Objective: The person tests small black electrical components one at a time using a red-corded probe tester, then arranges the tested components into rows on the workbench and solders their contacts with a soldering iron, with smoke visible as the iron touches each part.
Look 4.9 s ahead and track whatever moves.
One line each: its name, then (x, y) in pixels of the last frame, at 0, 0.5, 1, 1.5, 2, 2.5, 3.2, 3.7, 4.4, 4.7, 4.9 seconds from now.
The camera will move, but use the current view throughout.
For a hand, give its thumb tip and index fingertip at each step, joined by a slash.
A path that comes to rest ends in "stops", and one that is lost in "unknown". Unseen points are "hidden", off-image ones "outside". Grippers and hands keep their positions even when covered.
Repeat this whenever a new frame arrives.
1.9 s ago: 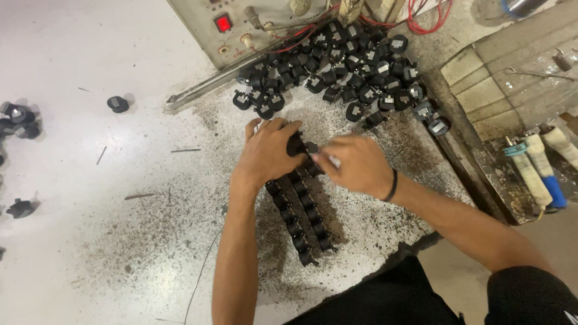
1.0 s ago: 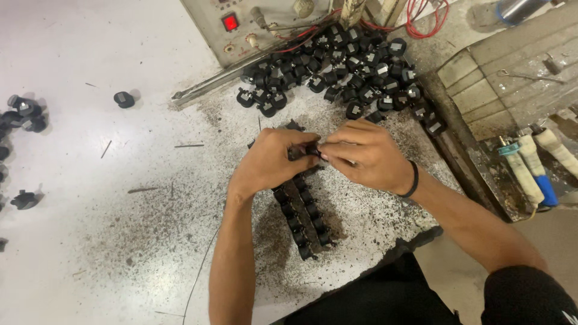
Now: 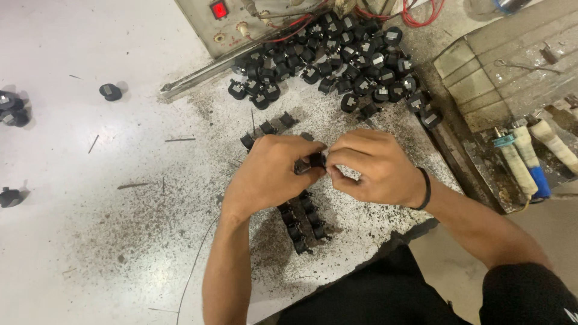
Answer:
small black round component: (317, 161) (320, 161) (319, 156) (316, 137) (291, 133) hidden hidden hidden hidden hidden hidden
small black round component: hidden hidden hidden hidden hidden (350, 102) (323, 134) (314, 174) hidden hidden hidden
small black round component: hidden hidden hidden hidden hidden hidden hidden (336, 110) (344, 162) (320, 180) (321, 180)
left hand: (318, 172)/(323, 150) (324, 176)/(329, 151) (322, 169)/(325, 140) (314, 144)/(312, 124) (287, 125)/(288, 113) (297, 139)/(295, 113) (307, 172)/(300, 120) (306, 171)/(298, 121) (314, 176)/(306, 135) (309, 177)/(311, 172) (313, 186)/(315, 181)
right hand: (330, 168)/(333, 163) (340, 165)/(341, 161) (343, 163)/(335, 157) (324, 141)/(320, 132) (303, 136)/(306, 133) (317, 166)/(322, 156) (338, 139)/(324, 128) (318, 181)/(325, 182) (351, 166)/(349, 163) (326, 191)/(340, 192) (362, 119)/(352, 100)

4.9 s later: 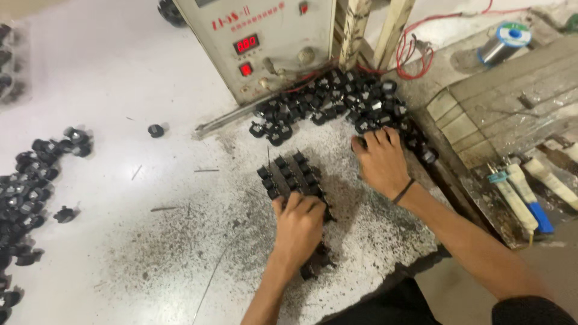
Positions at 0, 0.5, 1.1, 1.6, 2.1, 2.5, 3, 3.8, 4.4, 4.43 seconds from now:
small black round component: (359, 143) (334, 228) hidden hidden hidden (322, 228) stops
small black round component: hidden (374, 149) (368, 156) (363, 183) (341, 236) hidden hidden hidden (321, 251) (321, 251)
small black round component: hidden hidden hidden hidden (381, 136) (377, 135) (377, 170) (350, 250) (325, 262) (325, 262)
left hand: (322, 217)/(323, 212) (325, 216)/(327, 212) (332, 229)/(333, 224) (332, 228)/(333, 224) (333, 230)/(333, 228) (338, 249)/(339, 243) (335, 251)/(334, 245) (337, 254)/(340, 245) (301, 165)/(300, 154) (299, 162)/(299, 153)
right hand: (367, 158)/(357, 141) (341, 233)/(344, 229) (383, 172)/(365, 152) (382, 198)/(368, 181) (346, 214)/(352, 209) (384, 160)/(375, 145) (390, 196)/(378, 178) (352, 240)/(362, 243) (324, 160)/(329, 160) (322, 156)/(329, 158)

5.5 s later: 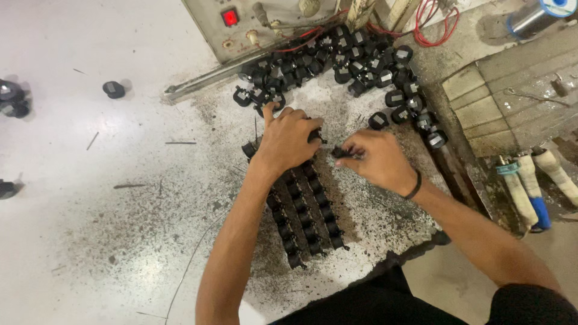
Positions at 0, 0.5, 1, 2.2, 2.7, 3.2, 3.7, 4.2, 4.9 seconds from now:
small black round component: (340, 152) hidden hidden hidden (301, 160) stops
small black round component: (378, 121) (351, 124) hidden hidden (325, 165) stops
small black round component: (400, 115) (388, 119) (376, 124) hidden hidden hidden (331, 179) stops
small black round component: hidden hidden hidden hidden (360, 209) hidden hidden hidden (342, 206)
small black round component: hidden hidden hidden hidden (420, 125) (424, 125) (364, 209) hidden hidden
small black round component: (436, 139) (436, 139) (436, 139) (436, 139) (436, 139) (436, 139) (436, 139) (432, 145) (363, 242)
left hand: (315, 143)/(319, 127) (320, 162)/(323, 129) (326, 171)/(329, 122) (331, 190)/(328, 120) (336, 205)/(337, 200) (332, 199)/(336, 197) (342, 213)/(344, 207) (342, 223)/(344, 219) (347, 232)/(350, 226)
right hand: (335, 158)/(338, 148) (340, 128)/(353, 118) (364, 129)/(380, 116) (383, 124)/(393, 111) (375, 217)/(366, 212) (423, 134)/(418, 120) (374, 218)/(371, 205) (422, 149)/(433, 139) (368, 251)/(367, 238)

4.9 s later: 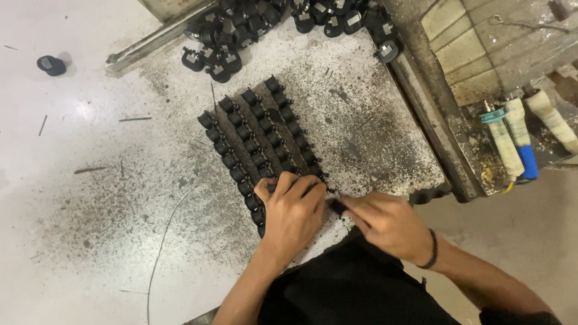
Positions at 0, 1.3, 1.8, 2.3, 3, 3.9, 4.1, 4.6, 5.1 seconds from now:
small black round component: hidden (289, 81) (290, 67) hidden hidden hidden hidden hidden hidden
small black round component: hidden hidden hidden hidden (352, 21) (341, 100) (313, 130) hidden hidden
small black round component: hidden hidden hidden hidden hidden (351, 24) (351, 24) (348, 81) hidden
left hand: (320, 196)/(322, 190) (276, 89)/(278, 75) (274, 90)/(278, 73) (293, 78)/(298, 67) (301, 97)/(302, 68) (307, 117)/(302, 67) (307, 117)/(305, 75) (314, 131)/(309, 69) (316, 130)/(308, 74)
right hand: (346, 213)/(345, 200) (323, 105)/(300, 89) (306, 75)/(310, 73) (329, 95)/(335, 89) (324, 106)/(327, 100) (361, 110)/(340, 98) (329, 142)/(327, 133) (341, 86)/(350, 63) (345, 107)/(348, 104)

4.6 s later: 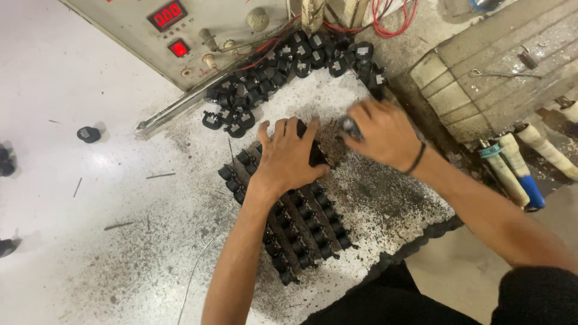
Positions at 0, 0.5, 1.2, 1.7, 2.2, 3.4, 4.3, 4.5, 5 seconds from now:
small black round component: (350, 127) hidden hidden hidden hidden (334, 179) stops
small black round component: hidden hidden (363, 68) (360, 113) (352, 212) hidden (350, 206) stops
small black round component: hidden hidden (363, 50) (363, 50) (363, 50) (355, 215) hidden hidden (358, 219)
small black round component: hidden hidden (338, 68) (338, 68) (338, 68) (338, 68) (367, 240) (365, 232) (365, 232)
thin solder wire: (190, 280) (190, 280) (190, 280) (190, 280) (190, 280) (190, 280) (190, 280) (190, 280) (189, 254)
left hand: (324, 173)/(314, 119) (326, 172)/(313, 122) (333, 184)/(320, 122) (338, 193)/(330, 173) (339, 196)/(340, 194) (345, 212)/(349, 205) (352, 225)/(354, 221) (352, 225)/(354, 220) (183, 271)/(173, 267)
right hand: (344, 131)/(351, 112) (350, 149)/(352, 146) (347, 147)/(350, 151) (361, 115)/(359, 106) (360, 215)/(364, 210) (361, 103)/(342, 89) (372, 245)/(376, 237) (364, 241)/(370, 234) (502, 176)/(514, 171)

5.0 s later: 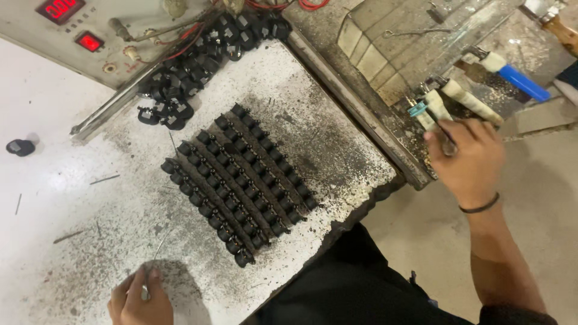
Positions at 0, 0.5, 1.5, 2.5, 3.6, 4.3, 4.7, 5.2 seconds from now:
soldering iron with teal collar: (432, 128) (462, 188) (357, 199) (422, 231) (406, 213) (399, 217) (395, 216) (397, 199)
thin solder wire: (156, 255) (159, 236) (290, 277) (253, 286) (235, 272) (248, 283) (254, 282) hidden
left hand: (151, 272)/(140, 270) (152, 249)/(152, 250) (362, 214)/(367, 207) (319, 229)/(320, 213) (298, 222)/(296, 201) (312, 224)/(311, 202) (315, 223)/(316, 203) (282, 209)/(280, 180)
right hand: (437, 132)/(445, 125) (454, 188)/(472, 189) (379, 236)/(385, 231) (414, 231)/(418, 213) (406, 209)/(402, 194) (387, 216)/(394, 198) (382, 215)/(387, 196) (397, 197)/(396, 184)

